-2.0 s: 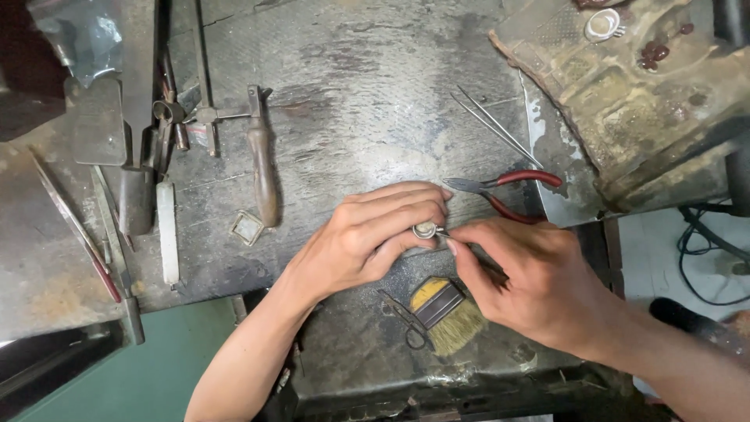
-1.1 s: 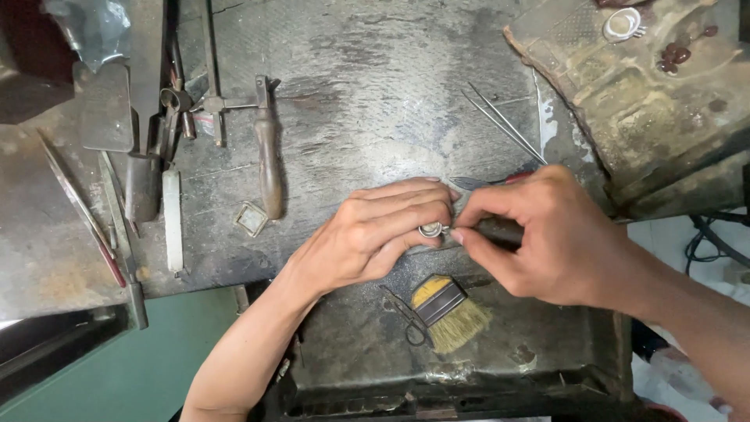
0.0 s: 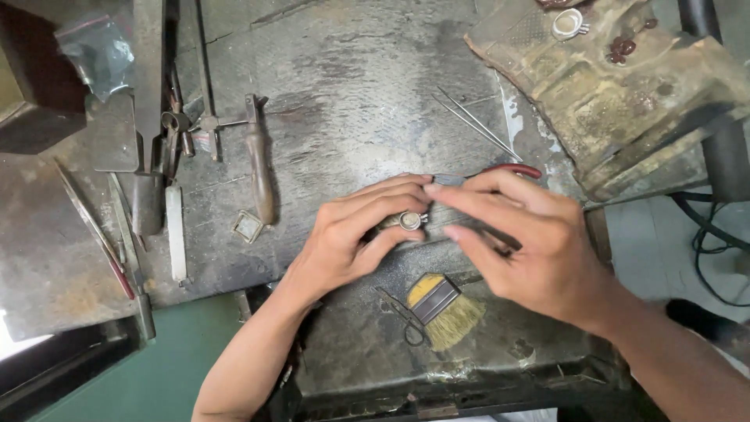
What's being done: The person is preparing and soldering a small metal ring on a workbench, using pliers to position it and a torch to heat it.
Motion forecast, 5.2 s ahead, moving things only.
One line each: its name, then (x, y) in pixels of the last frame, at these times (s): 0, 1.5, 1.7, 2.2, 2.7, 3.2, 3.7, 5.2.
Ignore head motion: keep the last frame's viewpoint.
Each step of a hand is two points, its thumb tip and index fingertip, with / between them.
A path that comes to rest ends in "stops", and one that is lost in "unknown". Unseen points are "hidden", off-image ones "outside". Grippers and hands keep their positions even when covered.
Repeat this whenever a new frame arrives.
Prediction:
small silver ring with prong setting: (411, 219) (354, 241) (356, 241) (365, 239) (355, 233) (356, 235) (357, 236) (365, 239)
short flat-tipped tool with dark cylindrical handle: (499, 237) (421, 245) stops
left hand: (423, 235)/(426, 208) (377, 254)/(335, 228) (378, 257)/(339, 229) (359, 243)/(353, 229) (368, 248)/(333, 224) (369, 251)/(329, 221) (371, 251)/(329, 223) (374, 259)/(343, 221)
right hand: (447, 226)/(435, 187) (380, 230)/(371, 219) (383, 231)/(372, 219) (376, 239)/(383, 225) (382, 228)/(378, 216) (380, 231)/(378, 215) (382, 233)/(375, 221) (384, 237)/(378, 221)

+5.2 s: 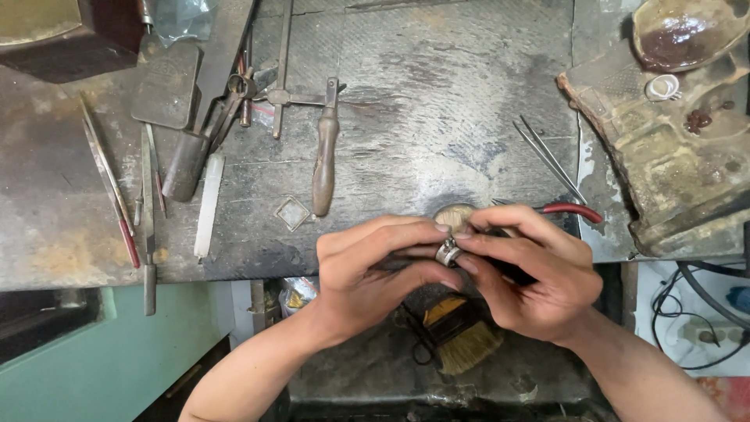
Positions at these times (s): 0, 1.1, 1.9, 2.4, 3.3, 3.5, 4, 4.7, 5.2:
small silver ring with prong setting: (448, 252) (452, 249) (447, 227) (481, 231) stops
short flat-tipped tool with dark cylindrical handle: (511, 268) (516, 268) (541, 255) (537, 270) (525, 274) (533, 262) (526, 270) (528, 264) (526, 255)
left hand: (454, 274)/(436, 229) (453, 265)/(442, 233) (460, 236)/(458, 215) (483, 243)/(480, 240) (482, 239)/(481, 245) (482, 238)/(482, 244) (480, 238)/(479, 242) (480, 238)/(478, 241) (476, 232)/(478, 247)
right hand: (467, 253)/(461, 236) (468, 260)/(471, 240) (501, 233)/(495, 207) (501, 256)/(503, 245) (495, 255)/(505, 257) (502, 253)/(505, 251) (495, 255)/(505, 253) (498, 253)/(504, 252) (496, 259)/(513, 260)

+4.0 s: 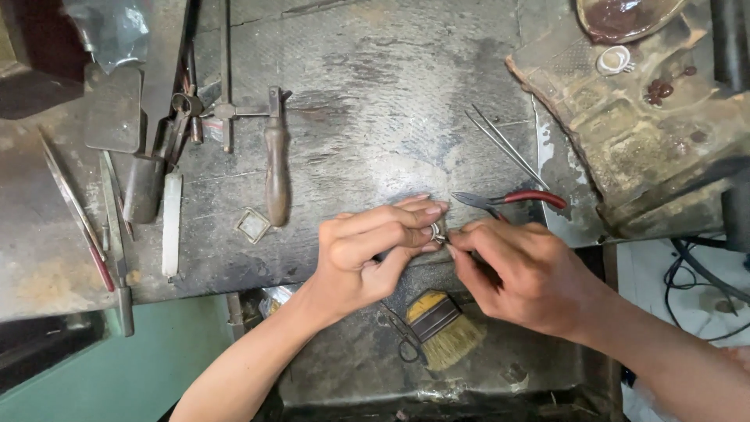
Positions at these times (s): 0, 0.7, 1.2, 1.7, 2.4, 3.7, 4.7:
short flat-tipped tool with dark cylindrical handle: (485, 265) (487, 259) (486, 249) (485, 259) (478, 266) hidden (481, 259)
right hand: (454, 252)/(463, 249) (456, 250)/(461, 248) (457, 256)/(474, 256) (454, 252)/(475, 261) (448, 255)/(473, 269) (449, 248)/(455, 269) (452, 250)/(461, 249)

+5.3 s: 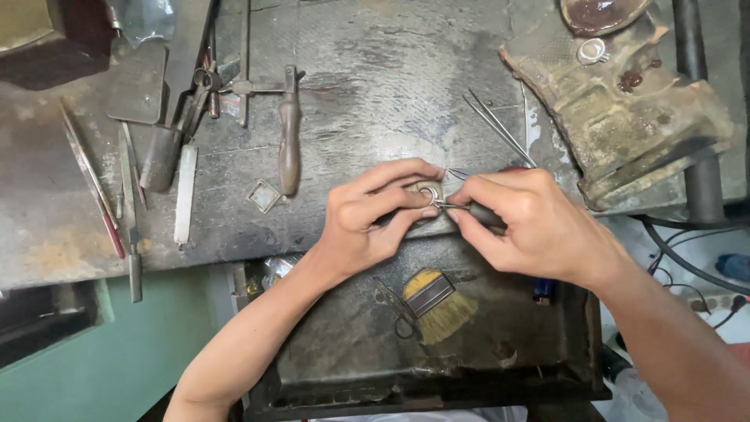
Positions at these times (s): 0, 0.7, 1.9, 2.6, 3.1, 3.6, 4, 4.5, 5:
small silver ring with prong setting: (430, 196) (433, 195) (422, 193) (373, 221) (358, 223) (358, 220) (397, 217) (409, 243) (408, 243)
short flat-tipped tool with dark cylindrical handle: (484, 216) hidden (498, 206) hidden hidden hidden hidden (463, 262) (462, 261)
left hand: (433, 204)/(429, 206) (432, 202)/(426, 206) (427, 207)/(426, 201) (393, 231)/(362, 207) (351, 237)/(343, 206) (372, 241)/(344, 197) (409, 231)/(383, 209) (420, 263)/(400, 227) (418, 260)/(398, 226)
right hand: (456, 213)/(461, 209) (448, 216)/(454, 212) (463, 207)/(460, 186) (432, 228)/(418, 215) (440, 231)/(430, 220) (434, 223)/(424, 213) (427, 223)/(418, 203) (432, 249)/(425, 225) (429, 248)/(423, 225)

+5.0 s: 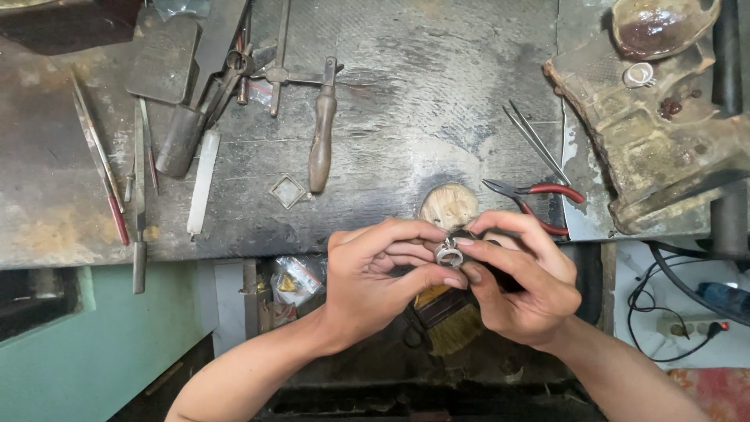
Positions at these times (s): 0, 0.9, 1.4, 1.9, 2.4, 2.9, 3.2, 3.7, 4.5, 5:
short flat-tipped tool with dark cylindrical handle: (506, 278) (496, 278) (494, 278) (492, 278) (502, 275) (531, 177) (502, 178) (494, 166) (502, 170) (502, 170)
left hand: (458, 273)/(440, 235) (463, 284)/(445, 244) (461, 281)/(444, 238) (459, 288)/(444, 239) (451, 272)/(441, 238) (453, 268)/(442, 238) (452, 259)/(440, 248) (450, 261)/(439, 247) (445, 259)/(437, 226) (447, 266)/(439, 229)
right hand: (472, 261)/(465, 237) (463, 267)/(458, 241) (461, 267)/(457, 243) (459, 268)/(456, 244) (470, 265)/(461, 238) (533, 191)/(502, 167) (500, 178)/(510, 162) (496, 170)/(497, 160) (452, 266)/(455, 231) (453, 271)/(455, 234)

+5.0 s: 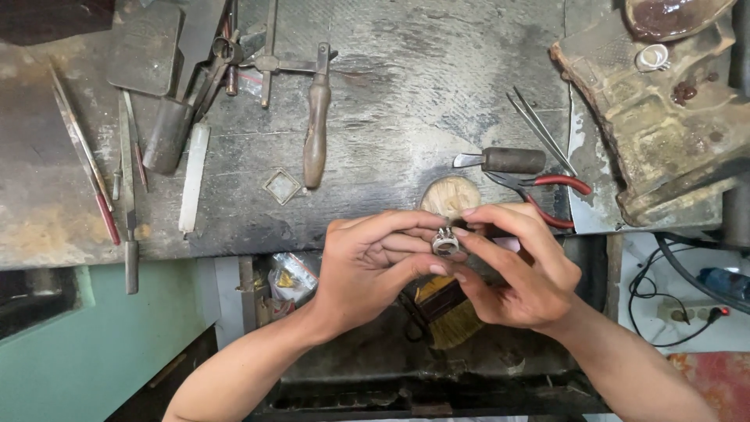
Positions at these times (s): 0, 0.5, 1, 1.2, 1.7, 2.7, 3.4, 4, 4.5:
small silver ring with prong setting: (445, 243) (445, 244) (439, 254) (437, 253) (468, 266) (709, 199) (694, 198) (687, 192) (687, 192)
left hand: (448, 264)/(439, 226) (447, 264)/(441, 223) (447, 279)/(434, 240) (450, 276)/(432, 243) (457, 267)/(432, 256) (542, 323)/(537, 309) (542, 321)/(536, 310) (491, 322)/(487, 321) (334, 271)/(332, 259)
right hand: (454, 271)/(457, 231) (462, 273)/(455, 235) (451, 270)/(440, 238) (454, 274)/(446, 235) (467, 270)/(472, 268) (670, 208)/(681, 210) (659, 210)/(673, 211) (683, 239)/(708, 224) (518, 297)/(523, 264)

